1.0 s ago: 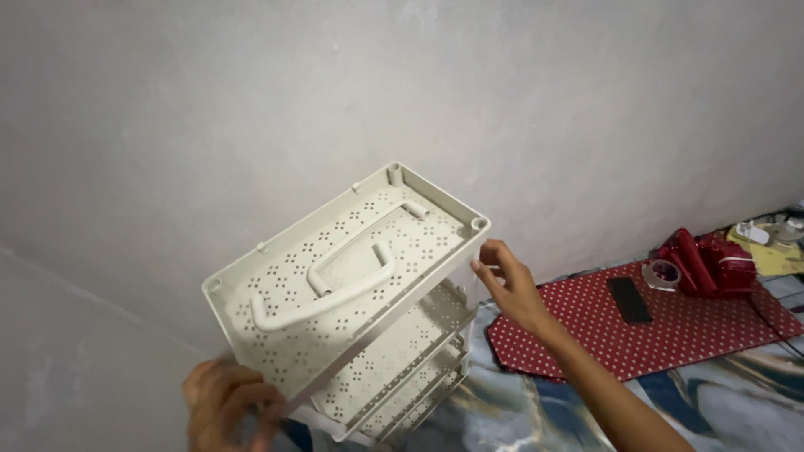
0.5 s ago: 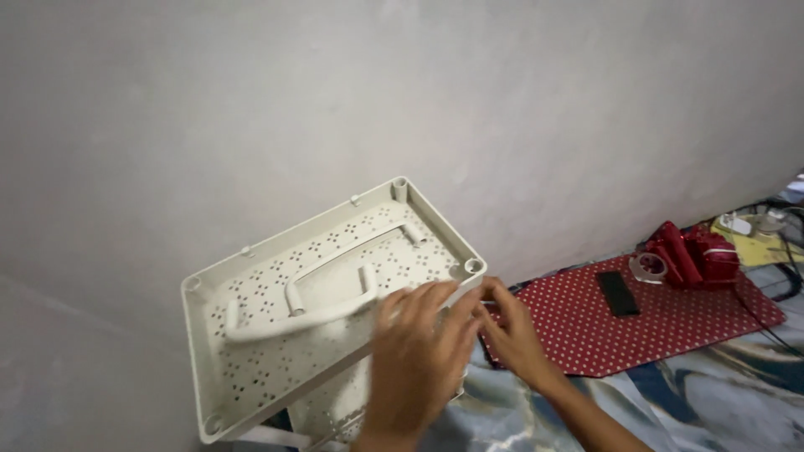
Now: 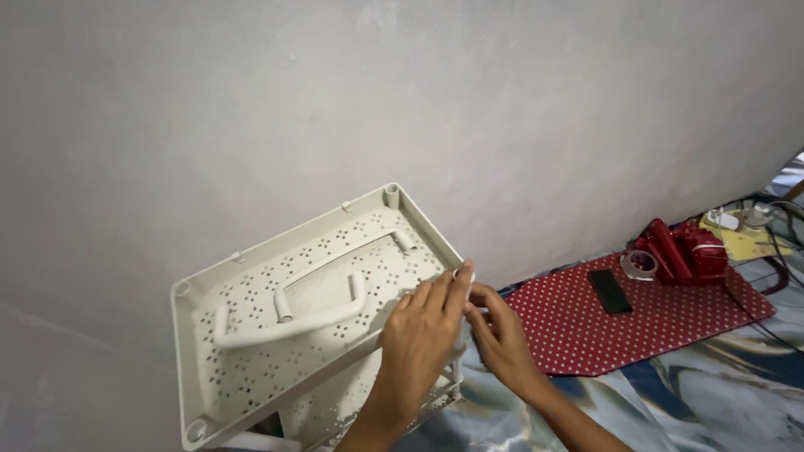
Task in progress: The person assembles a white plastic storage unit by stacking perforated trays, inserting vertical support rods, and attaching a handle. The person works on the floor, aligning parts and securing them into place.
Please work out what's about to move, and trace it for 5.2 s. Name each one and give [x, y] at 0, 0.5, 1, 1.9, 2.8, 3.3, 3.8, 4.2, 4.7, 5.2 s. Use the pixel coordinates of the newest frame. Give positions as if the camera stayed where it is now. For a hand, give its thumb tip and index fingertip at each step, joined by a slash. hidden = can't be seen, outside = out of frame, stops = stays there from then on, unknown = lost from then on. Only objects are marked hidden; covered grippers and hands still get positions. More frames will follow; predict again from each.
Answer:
white perforated plastic tray: [320, 311] [334, 301] [333, 306] [315, 315] [305, 323] [299, 328] stops
white U-shaped plastic handle: [337, 257] [337, 257] [337, 257] [337, 257] [397, 185] [445, 194] [440, 208] [435, 216] [433, 221] [430, 228]
left hand: [452, 310]/[464, 262] [462, 316]/[474, 271] [461, 329]/[478, 278] [457, 339]/[468, 306] [426, 338]/[423, 329] [428, 335]/[421, 330] [429, 333]/[418, 326] [430, 334]/[419, 322] [429, 335]/[419, 324] [429, 339]/[418, 331]
right hand: [465, 306]/[460, 286] [476, 313]/[469, 297] [481, 318]/[473, 305] [451, 262]/[428, 239] [415, 200]/[418, 177] [448, 201]/[443, 165] [448, 211]/[435, 168] [451, 232]/[434, 176] [449, 233]/[437, 181] [438, 237]/[439, 190]

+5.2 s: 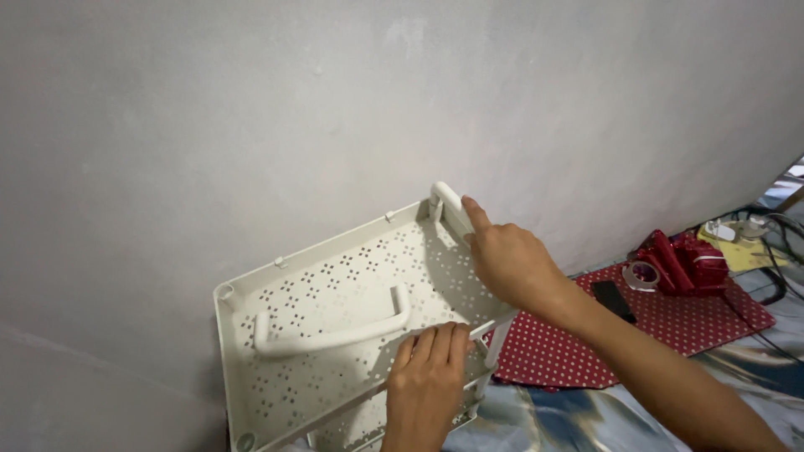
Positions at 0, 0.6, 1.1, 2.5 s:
white perforated plastic tray: [358, 324] [347, 331] [313, 347] [313, 347]
white U-shaped plastic handle: [477, 231] [467, 234] [452, 246] [452, 246]
white U-shaped plastic handle: [334, 340] [334, 340] [308, 360] [220, 329]
left hand: [471, 344]/[459, 335] [469, 353]/[459, 322] [329, 424]/[266, 406] [276, 388]/[244, 364]
right hand: [475, 242]/[475, 195] [455, 258]/[461, 198] [351, 355]/[351, 319] [228, 297]/[240, 316]

